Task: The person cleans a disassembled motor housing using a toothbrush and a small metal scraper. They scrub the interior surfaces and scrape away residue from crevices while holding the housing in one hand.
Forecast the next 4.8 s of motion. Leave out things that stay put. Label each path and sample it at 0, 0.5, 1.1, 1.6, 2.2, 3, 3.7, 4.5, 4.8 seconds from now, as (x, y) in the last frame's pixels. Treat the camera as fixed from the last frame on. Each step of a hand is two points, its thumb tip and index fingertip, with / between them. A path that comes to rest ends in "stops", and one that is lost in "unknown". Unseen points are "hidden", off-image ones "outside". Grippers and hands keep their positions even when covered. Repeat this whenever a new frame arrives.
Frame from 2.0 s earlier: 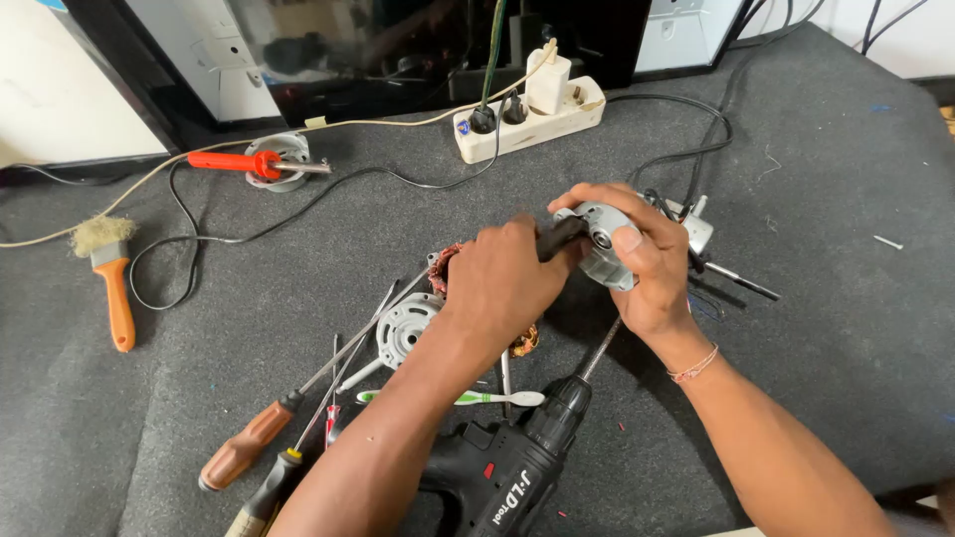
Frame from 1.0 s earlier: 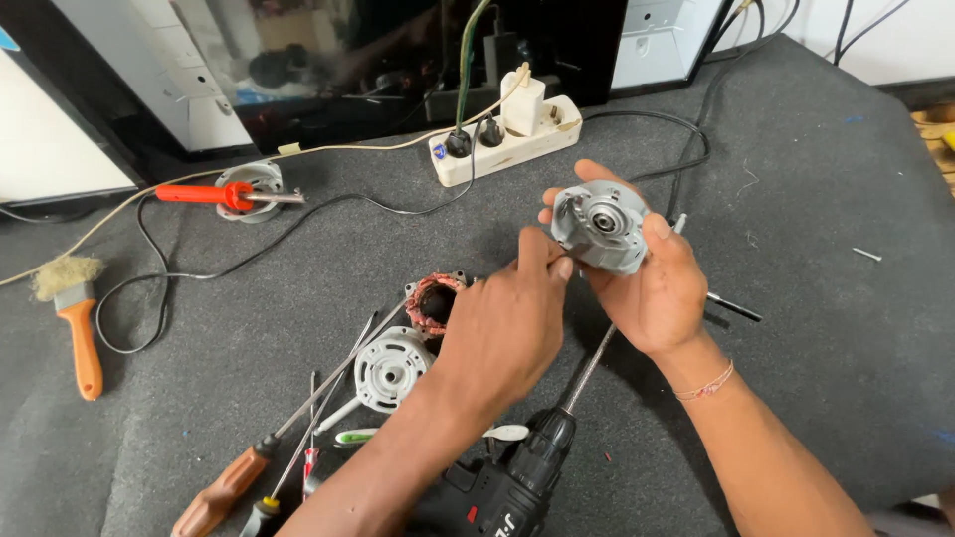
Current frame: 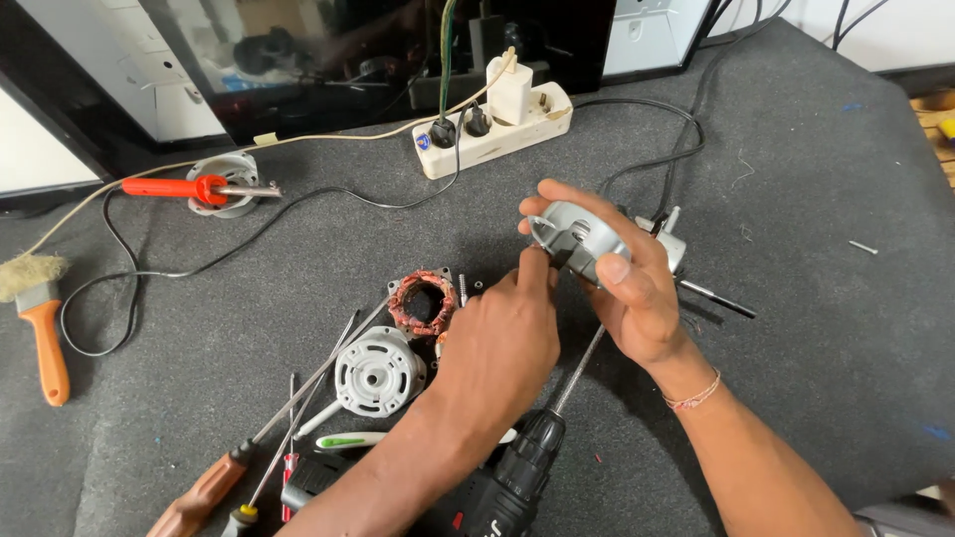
left hand: (543, 294)/(534, 280) (545, 285)/(532, 275) (556, 288)/(539, 271) (546, 296)/(533, 270) (539, 281)/(528, 273) (548, 282)/(528, 256) (550, 284)/(532, 276) (549, 279)/(531, 271) (557, 290)/(541, 268)

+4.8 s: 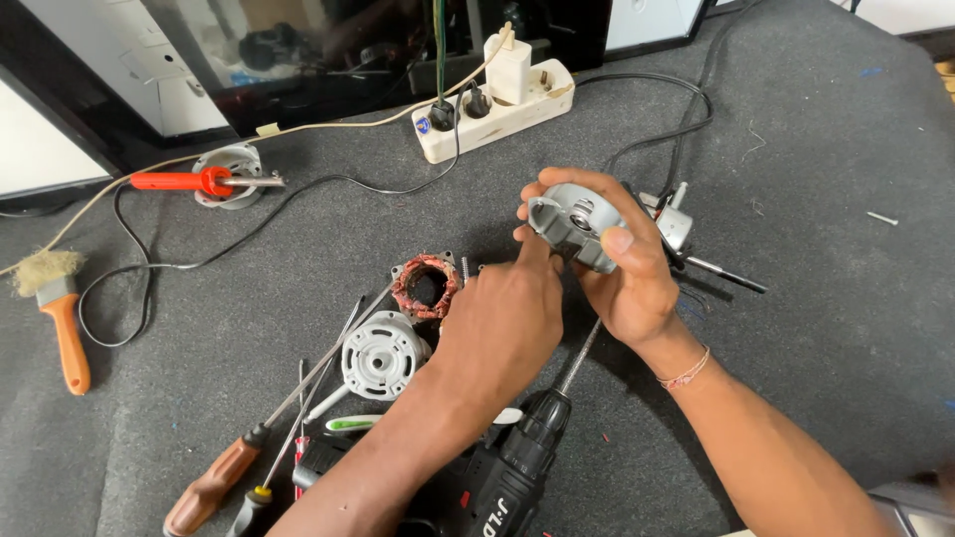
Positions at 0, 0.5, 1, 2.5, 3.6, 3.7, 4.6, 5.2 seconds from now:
left hand: (549, 272)/(534, 251) (546, 271)/(528, 255) (548, 268)/(529, 259) (542, 266)/(518, 239) (551, 273)/(531, 256) (546, 265)/(517, 233) (541, 264)/(516, 239) (546, 269)/(528, 255)

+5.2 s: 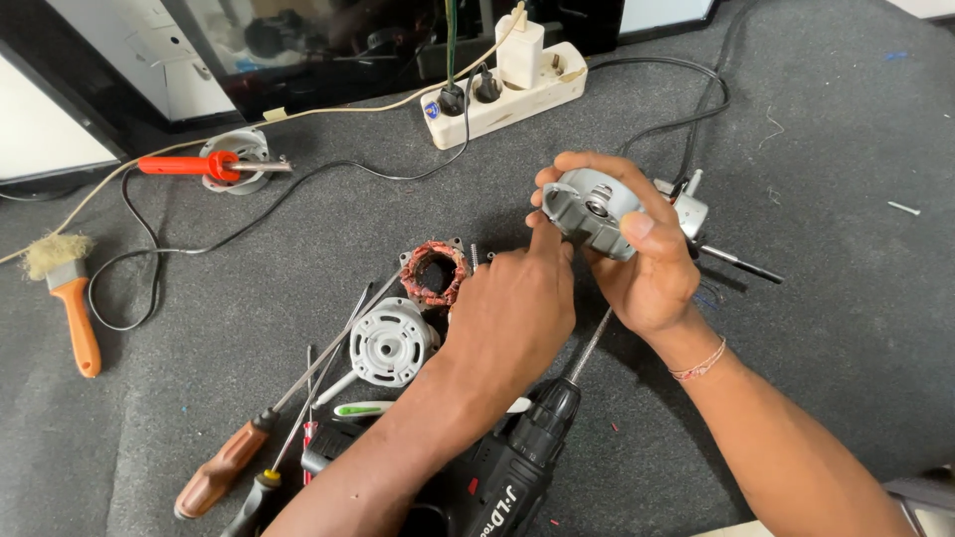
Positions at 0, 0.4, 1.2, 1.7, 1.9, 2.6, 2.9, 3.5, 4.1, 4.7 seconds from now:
gray metal motor housing: (592, 210) (594, 211) (595, 210) (593, 210) (592, 212) (590, 214) (592, 214) (599, 213) (638, 187) (635, 190)
small metal scraper with taped handle: (573, 240) (576, 244) (564, 235) (564, 234) (568, 238) (567, 234) (577, 242) (575, 234) (612, 270) (589, 257)
left hand: (560, 255)/(542, 241) (564, 260)/(550, 237) (556, 253)/(527, 218) (556, 255)/(535, 236) (557, 255)/(528, 219) (547, 264)/(527, 219) (563, 260)/(549, 241) (559, 250)/(553, 245) (595, 279)/(601, 310) (608, 266)/(581, 301)
right hand: (627, 228)/(565, 159) (629, 227)/(567, 160) (630, 227)/(567, 158) (628, 228)/(567, 159) (624, 229)/(566, 160) (619, 232)/(562, 164) (623, 227)/(565, 162) (629, 234)/(571, 162) (700, 192)/(614, 125) (709, 181)/(607, 127)

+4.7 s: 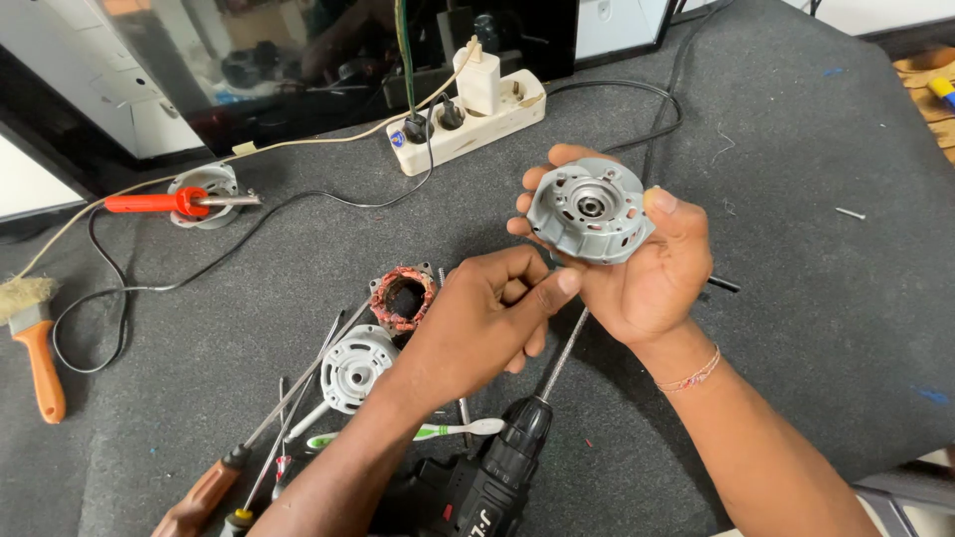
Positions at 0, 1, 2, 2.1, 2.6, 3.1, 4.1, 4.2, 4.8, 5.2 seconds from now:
gray metal motor housing: (589, 210) (575, 222) (579, 239) (574, 239) (568, 246) (567, 251) (564, 262) (551, 267) (542, 272) (546, 279)
small metal scraper with taped handle: (558, 274) (577, 269) (527, 371) stops
green and white toothbrush: (424, 431) (424, 431) (424, 431) (424, 431) (417, 457) (476, 393) (533, 360) (511, 341) (537, 359) (543, 366)
left hand: (570, 285)/(546, 320) (550, 295)/(535, 291) (311, 469)/(301, 455) (258, 505)/(247, 474) (419, 455)/(399, 438) (476, 411)/(463, 398) (530, 390)/(511, 357) (503, 378)/(495, 346) (545, 383)/(527, 391) (544, 386)/(546, 417)
right hand: (657, 200)/(560, 152) (620, 228)/(550, 162) (649, 210)/(540, 177) (644, 213)/(534, 175) (632, 213)/(525, 188) (617, 257)/(530, 191) (592, 275)/(523, 214) (574, 286)/(510, 222) (573, 281)/(502, 231) (572, 283)/(500, 245)

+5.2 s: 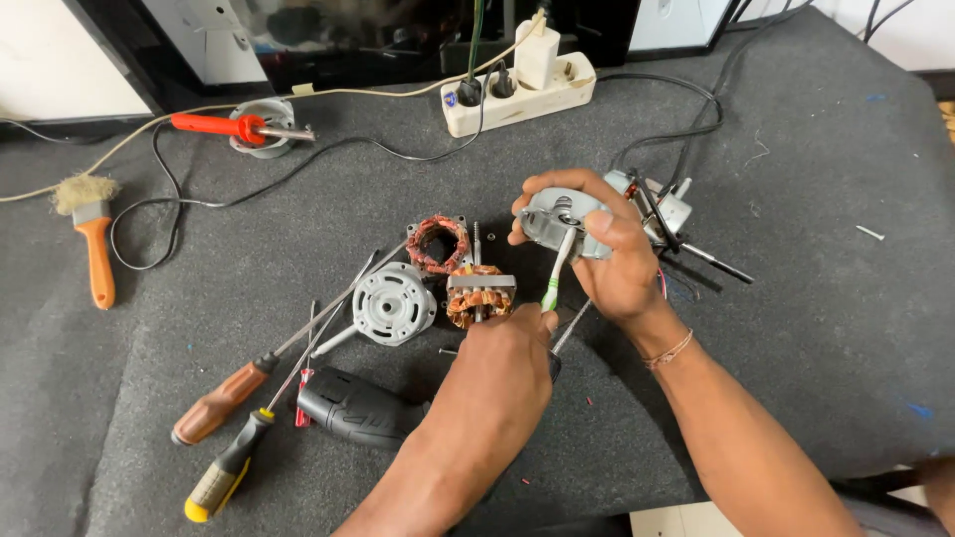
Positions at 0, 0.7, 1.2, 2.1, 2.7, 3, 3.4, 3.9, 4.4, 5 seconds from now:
gray metal motor housing: (567, 221) (550, 228) (556, 225) (557, 235) (564, 223) (567, 225) (567, 226) (599, 216) (577, 222) (566, 228)
green and white toothbrush: (549, 301) (526, 301) (540, 304) (534, 297) (538, 295) (540, 298) (541, 298) (511, 313) (540, 301) (556, 313)
left hand: (545, 324)/(542, 355) (525, 332)/(497, 310) (528, 358)/(510, 307) (506, 367)/(521, 287) (516, 367)/(523, 288) (520, 370)/(521, 291) (516, 366)/(521, 287) (511, 353)/(492, 294) (518, 371)/(521, 293) (546, 354)/(538, 302)
right hand: (591, 225)/(532, 186) (563, 243)/(516, 195) (575, 226)/(525, 187) (593, 244)/(533, 192) (586, 229)/(537, 180) (591, 227)/(543, 178) (590, 226)/(537, 182) (634, 213)/(576, 164) (595, 228)/(547, 178) (604, 227)/(540, 188)

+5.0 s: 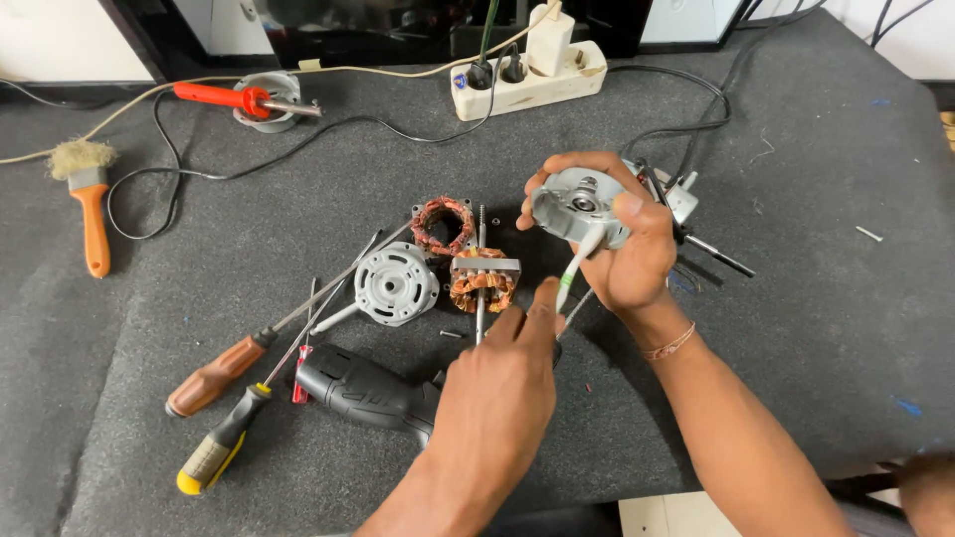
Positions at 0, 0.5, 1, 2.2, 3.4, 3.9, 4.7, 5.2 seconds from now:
gray metal motor housing: (580, 206) (587, 201) (597, 196) (617, 188) (598, 168) (598, 173) stops
small metal scraper with taped handle: (543, 319) (543, 319) hidden (547, 309) (566, 207) (558, 211) (566, 223) (563, 221)
green and white toothbrush: (561, 295) (582, 310) (539, 311) (365, 323) stops
left hand: (552, 332)/(547, 281) (570, 348)/(561, 294) (530, 337)/(521, 291) (510, 323)/(507, 326) (551, 231)/(543, 217) (546, 234)/(537, 225) (552, 242)/(533, 245) (546, 239)/(533, 237)
right hand: (620, 206)/(556, 165) (635, 199)/(567, 160) (632, 194)/(575, 146) (675, 181)/(590, 139) (614, 182)/(580, 124) (621, 187)/(580, 131) (605, 205)/(571, 145) (617, 197)/(578, 141)

